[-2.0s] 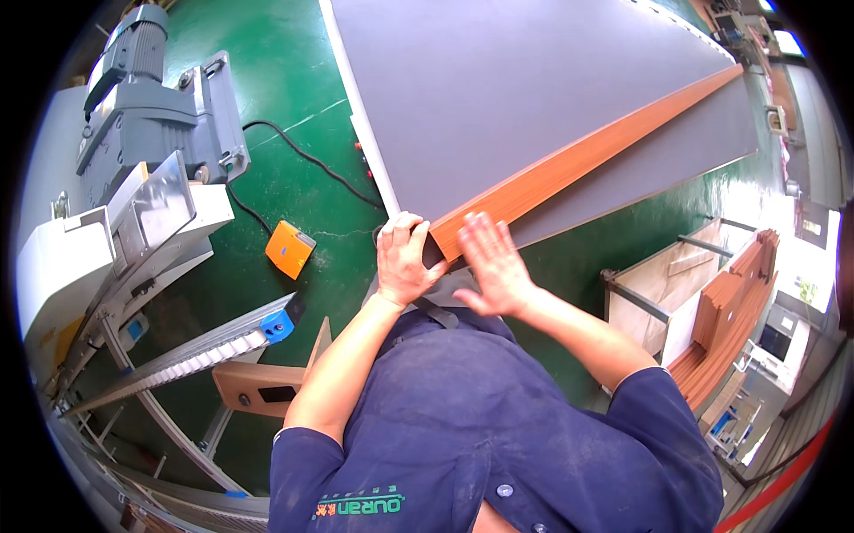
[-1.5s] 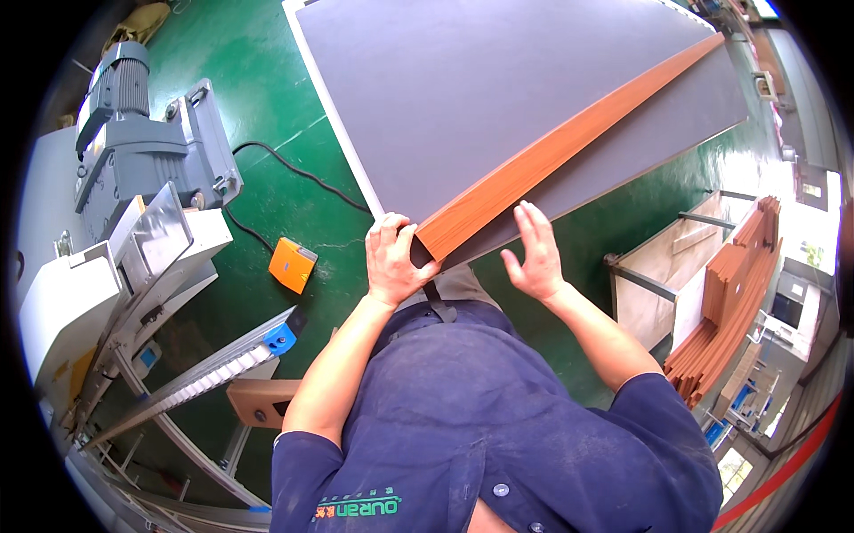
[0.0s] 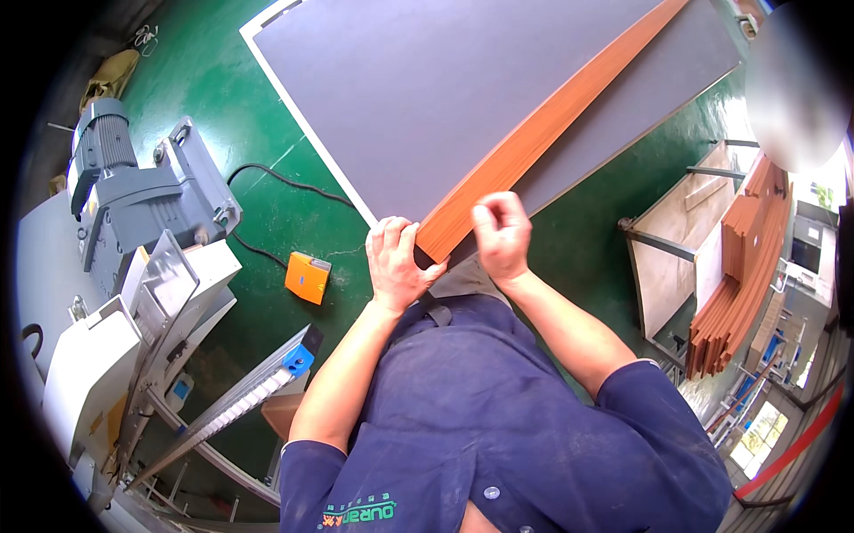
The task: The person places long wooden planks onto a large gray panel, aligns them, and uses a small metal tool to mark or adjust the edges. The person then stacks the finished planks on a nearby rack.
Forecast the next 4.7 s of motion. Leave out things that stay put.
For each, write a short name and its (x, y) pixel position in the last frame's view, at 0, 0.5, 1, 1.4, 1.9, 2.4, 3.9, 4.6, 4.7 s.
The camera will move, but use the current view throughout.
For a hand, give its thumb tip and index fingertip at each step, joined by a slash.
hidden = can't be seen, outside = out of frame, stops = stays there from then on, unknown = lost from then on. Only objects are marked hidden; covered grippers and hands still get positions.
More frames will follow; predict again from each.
stack of long wooden planks: (555, 120) (561, 111) (556, 116) (560, 113) (571, 96) (586, 82) (641, 32) (627, 29) (627, 29)
long wooden plank: hidden hidden hidden hidden hidden hidden (158, 270) (194, 222) (207, 208)
left hand: (442, 252)/(416, 223) (441, 254)/(416, 225) (436, 256)/(413, 228) (426, 248)/(414, 228) (429, 253)/(414, 229) (319, 291)/(288, 271) (283, 317)/(282, 319) (250, 212)/(208, 186) (241, 220)/(199, 195)
right hand: (471, 207)/(475, 205) (482, 130)/(505, 94) (459, 153)/(479, 104) (388, 268)/(381, 207) (399, 243)/(400, 183) (431, 163)/(423, 127) (480, 149)/(444, 109) (302, 154)/(263, 145) (305, 154)/(269, 143)

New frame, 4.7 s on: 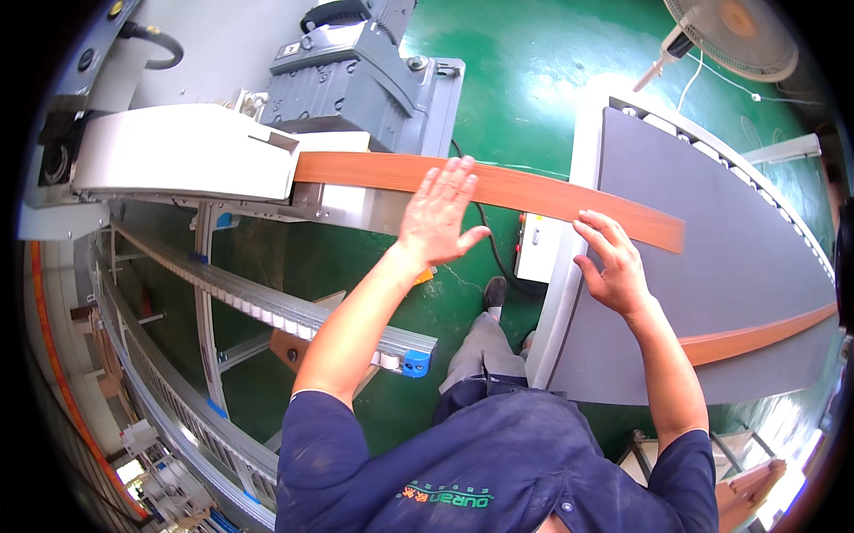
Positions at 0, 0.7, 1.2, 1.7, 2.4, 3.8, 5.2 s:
long wooden plank: (460, 180) (506, 192) (538, 202) (598, 211) (645, 217) (706, 226) (735, 353)
left hand: (482, 226)/(473, 170) (439, 212)/(423, 160) (461, 202)/(468, 160) (505, 207)/(524, 166) (451, 192)/(464, 145) (528, 197)/(538, 156) (439, 385)/(446, 353)
right hand: (585, 256)/(578, 224) (580, 254)/(581, 233) (585, 268)/(587, 251) (603, 223)/(585, 222) (662, 224)/(650, 220) (720, 233)/(709, 231) (756, 337)/(748, 337)

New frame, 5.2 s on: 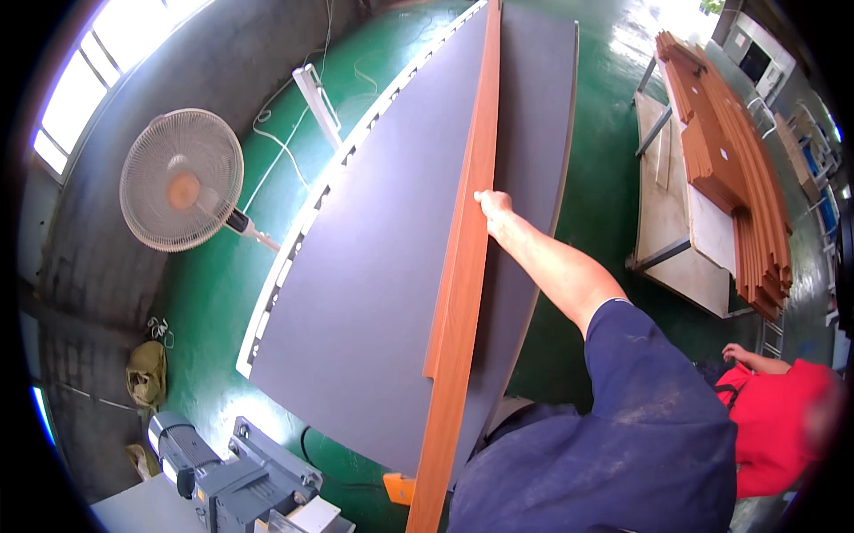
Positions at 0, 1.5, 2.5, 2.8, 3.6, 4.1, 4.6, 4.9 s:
long wooden plank: (472, 240) (470, 325) (443, 360) (443, 364) (438, 451) stops
left hand: outside (446, 522)/(417, 510) (450, 469)/(410, 458) (440, 468)/(401, 464) outside outside outside outside
right hand: (476, 184)/(482, 188) (510, 358)/(480, 345) (475, 252)/(485, 260) (476, 242)/(479, 246) (486, 386)/(489, 388) (522, 505)/(527, 498) outside outside

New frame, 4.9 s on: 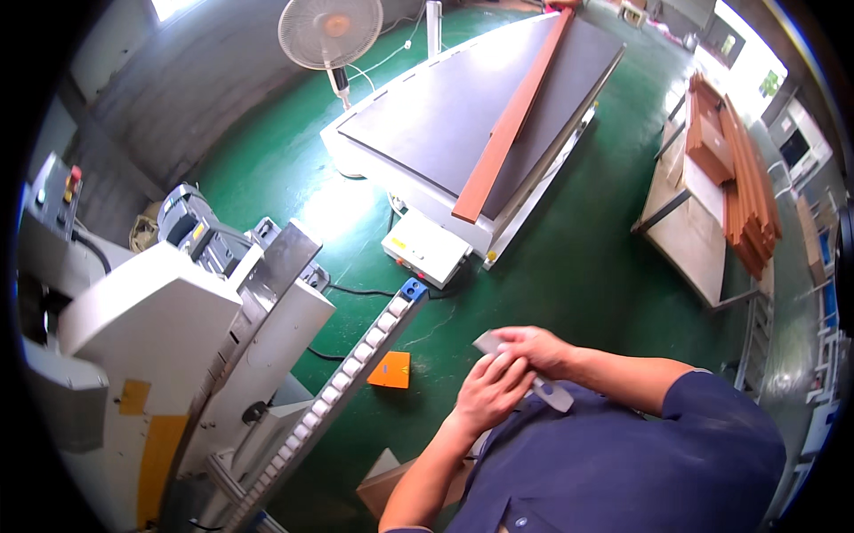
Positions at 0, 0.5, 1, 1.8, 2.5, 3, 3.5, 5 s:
long wooden plank: (518, 112) (518, 112) (507, 130) (514, 136) (524, 133) (520, 131) (520, 103) (536, 57)
flat metal scraper: (523, 370) (546, 293) (502, 252) (517, 226) (536, 185) (579, 165) (631, 211) (657, 102)
left hand: (516, 383)/(527, 369) (446, 222)/(437, 224) (483, 215)/(488, 220) (489, 221)/(495, 225) (488, 226)/(493, 227) (481, 190)/(468, 173) (532, 116)/(515, 97) (563, 46)/(549, 35)
right hand: (497, 342)/(482, 336) (534, 258)/(533, 252) (498, 243)/(506, 226) (514, 195)/(525, 188) (530, 152)/(539, 149) (571, 138)/(572, 135) (628, 188)/(627, 187) (653, 95)/(651, 97)

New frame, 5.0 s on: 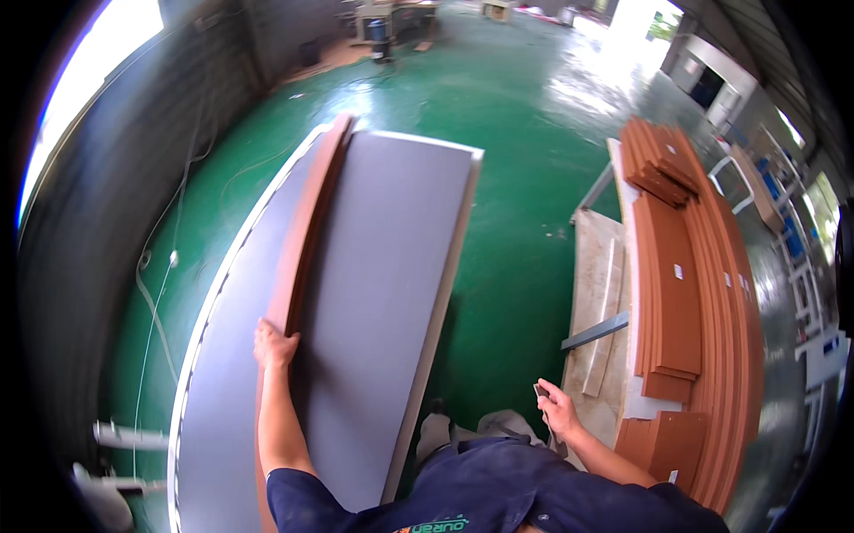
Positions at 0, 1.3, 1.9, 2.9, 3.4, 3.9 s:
long wooden plank: (282, 320) (411, 200) (363, 390) stops
flat metal scraper: (548, 417) (454, 116) (446, 112) (424, 165) (405, 205) (382, 283)
left hand: (292, 339)/(256, 320) (432, 198)/(397, 193) (448, 129)/(457, 131) (424, 189)/(435, 188) (406, 235)/(419, 232) (381, 313)/(400, 313)
right hand: (538, 395)/(536, 379) (457, 118)/(441, 119) (453, 121)/(442, 126) (433, 177)/(420, 188) (415, 219)/(403, 235) (391, 298)/(377, 317)

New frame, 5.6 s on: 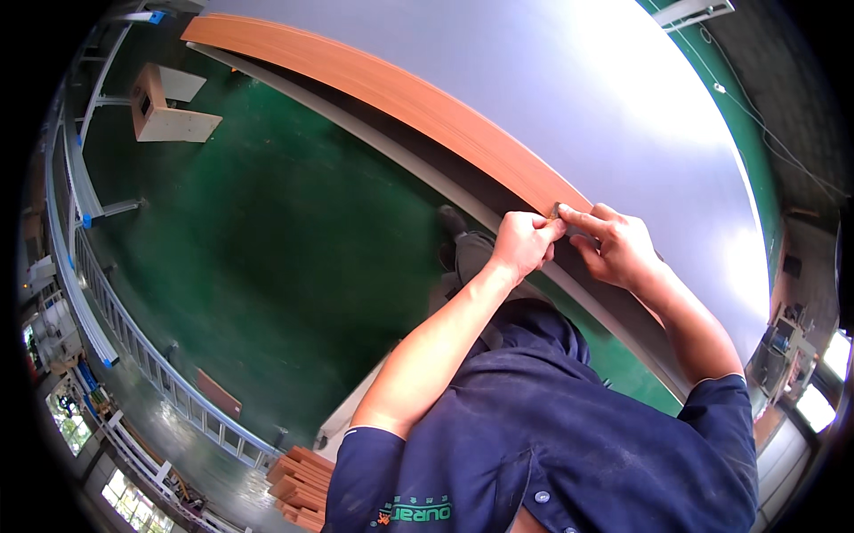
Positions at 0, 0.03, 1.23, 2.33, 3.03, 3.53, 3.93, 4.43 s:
long wooden plank: (534, 180) (534, 180) (534, 180) (534, 180) (427, 104) (543, 205) (590, 250) (607, 234)
flat metal scraper: (594, 232) (587, 226) (271, 38) outside (358, 195) (536, 263) (557, 280) (600, 274)
left hand: (564, 215)/(558, 240) (558, 210)/(552, 235) (267, 42)/(257, 62) (169, 95)/(170, 76) (283, 69)/(306, 31) (273, 69)/(297, 50) (250, 68)/(269, 55) (250, 41)/(243, 53)
right hand: (581, 237)/(565, 208) (576, 232)/(558, 203) (266, 49)/(260, 36) outside (393, 154)/(383, 163) (582, 255)/(570, 247) (585, 266)/(575, 259) (624, 253)/(612, 250)

